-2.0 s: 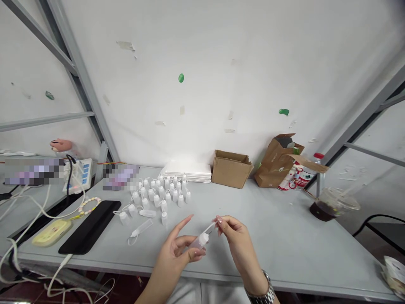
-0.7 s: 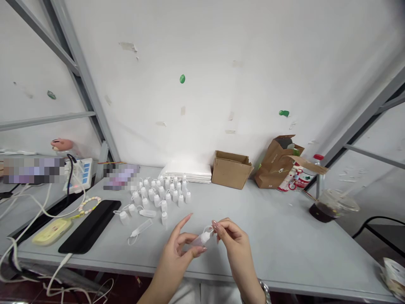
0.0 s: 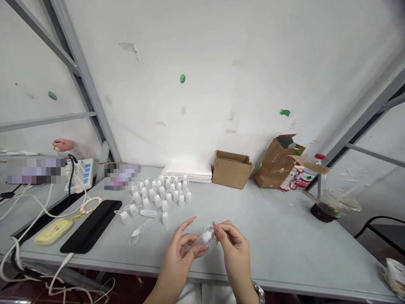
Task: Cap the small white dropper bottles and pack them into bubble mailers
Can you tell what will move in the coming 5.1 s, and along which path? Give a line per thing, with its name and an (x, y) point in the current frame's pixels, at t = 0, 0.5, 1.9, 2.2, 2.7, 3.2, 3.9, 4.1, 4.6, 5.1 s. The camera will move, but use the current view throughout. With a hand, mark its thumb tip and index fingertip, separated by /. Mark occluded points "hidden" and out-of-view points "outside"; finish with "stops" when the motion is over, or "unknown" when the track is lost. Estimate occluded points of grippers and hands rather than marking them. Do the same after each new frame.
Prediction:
white bubble mailer: (187, 170) (187, 170) (210, 216) (203, 246) (210, 256) (204, 255) (199, 254) (197, 254) (197, 248) (201, 248)
small white dropper bottle: (202, 240) (188, 237) (187, 229) (202, 223) (217, 226) (222, 206) hidden hidden hidden hidden
small white dropper bottle: (189, 197) (189, 197) (189, 197) (189, 197) (189, 197) (189, 197) (189, 197) (187, 196) (207, 202) hidden
left hand: (204, 241)/(195, 219) (196, 238)/(199, 231) (197, 236)/(197, 231) (212, 229)/(210, 225) (208, 229)/(205, 212) (211, 236)/(206, 225) (196, 221)/(201, 228) (194, 222)/(198, 228) (195, 218)/(201, 222) (196, 216)/(201, 223)
right hand: (216, 225)/(214, 236) (202, 190)/(198, 189) (224, 212)/(233, 229) (227, 239)/(224, 231) (218, 219)/(217, 219) (223, 202)/(224, 195) (202, 193)/(203, 194) (188, 187)/(189, 187) (211, 191)/(210, 198) (199, 198)/(207, 208)

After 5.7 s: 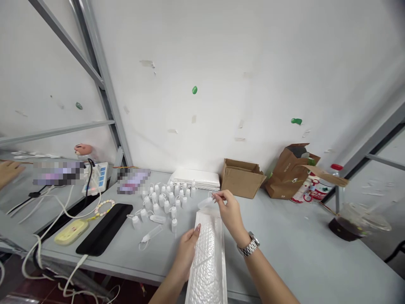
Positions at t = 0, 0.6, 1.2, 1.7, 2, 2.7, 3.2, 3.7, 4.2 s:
white bubble mailer: (208, 259) (214, 263) (213, 260) (216, 265) (220, 264) (290, 236) (284, 232) stops
small white dropper bottle: (206, 203) (215, 212) hidden hidden hidden hidden hidden hidden hidden
left hand: (204, 225)/(208, 232) (210, 229)/(214, 235) (209, 228)/(214, 232) (223, 253)/(221, 246) (229, 263)/(225, 252) (200, 252)/(203, 231) (198, 248)/(200, 226) (197, 250)/(199, 228) (196, 248)/(198, 229)
right hand: (215, 193)/(213, 199) (218, 199)/(221, 207) (214, 214)/(214, 220) (231, 218)/(225, 224) (230, 227)/(226, 222) (321, 277)/(306, 265) (324, 276)/(300, 253) (209, 184)/(205, 180) (204, 179)/(204, 178)

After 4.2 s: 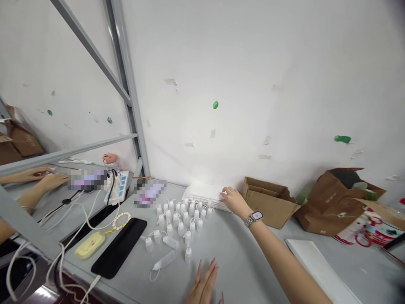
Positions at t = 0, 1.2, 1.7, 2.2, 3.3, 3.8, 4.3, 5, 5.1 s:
white bubble mailer: (208, 192) (249, 297) outside outside (224, 302) (216, 287) (213, 282) (217, 293) (216, 294)
small white dropper bottle: (188, 256) (188, 256) (188, 255) (212, 246) hidden hidden hidden hidden hidden
small white dropper bottle: (209, 214) (209, 214) (209, 214) (209, 214) (209, 214) (208, 211) (222, 224) hidden hidden
left hand: (211, 290)/(215, 267) (230, 262)/(239, 265) unknown

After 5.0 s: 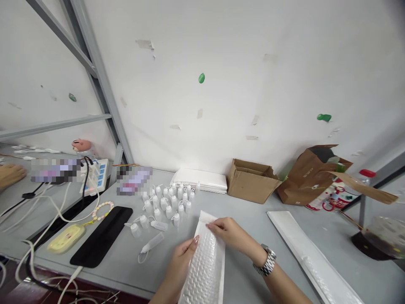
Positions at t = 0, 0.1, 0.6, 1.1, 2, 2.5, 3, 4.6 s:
white bubble mailer: (205, 264) (204, 266) (204, 263) (205, 254) (213, 257) (227, 264) hidden (308, 251)
small white dropper bottle: (192, 196) (192, 196) (191, 197) (215, 213) hidden hidden hidden hidden
left hand: (201, 237)/(208, 243) (200, 238)/(207, 244) (201, 242)/(208, 247) (200, 234)/(208, 238) (213, 252)/(215, 250) (224, 276)/(223, 268) (201, 247)/(204, 241) (170, 266)/(174, 251)
right hand: (208, 223)/(221, 236) (206, 227)/(225, 236) (191, 189)/(190, 191) (219, 201)/(219, 209) (225, 227)/(221, 236) (237, 244)/(236, 243) unknown

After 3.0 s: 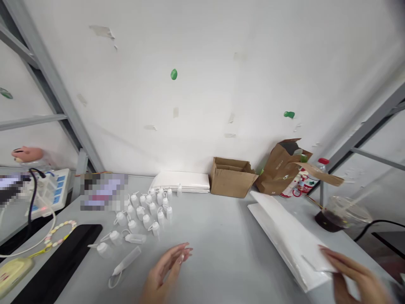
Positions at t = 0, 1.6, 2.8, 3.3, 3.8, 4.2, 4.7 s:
white bubble mailer: (181, 180) (179, 173) (209, 236) (204, 250) (195, 265) (190, 270) (190, 267)
small white dropper bottle: (127, 261) (127, 261) (202, 264) (213, 263) (225, 225) (216, 225) (205, 235)
left hand: (182, 256)/(186, 248) (148, 284)/(153, 266) (198, 272)/(197, 249) (209, 226)/(207, 228) (201, 245)/(202, 242) (196, 250)/(198, 248) (187, 244)/(196, 251)

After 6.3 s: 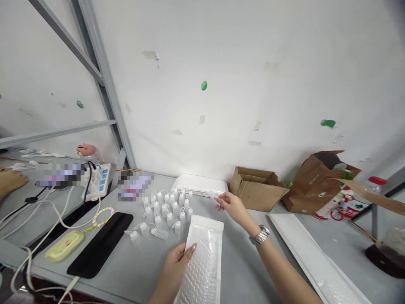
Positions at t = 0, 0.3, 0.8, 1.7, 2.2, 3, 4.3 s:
white bubble mailer: (202, 263) (204, 265) (205, 269) (201, 265) (214, 269) (219, 272) (358, 248)
small white dropper bottle: (215, 197) (216, 225) hidden hidden hidden hidden hidden
small white dropper bottle: (190, 215) (190, 215) (190, 215) (201, 213) (214, 228) hidden hidden
left hand: (197, 243)/(202, 246) (201, 246)/(206, 244) (198, 246)/(206, 251) (202, 253)/(202, 251) (209, 246)/(214, 258) (220, 260)/(213, 239) (200, 249)/(206, 241)
right hand: (216, 198)/(217, 201) (220, 227)/(217, 225) (204, 231)/(209, 241) (206, 203)/(204, 207) (214, 221)/(217, 226) (228, 233)/(220, 244) outside

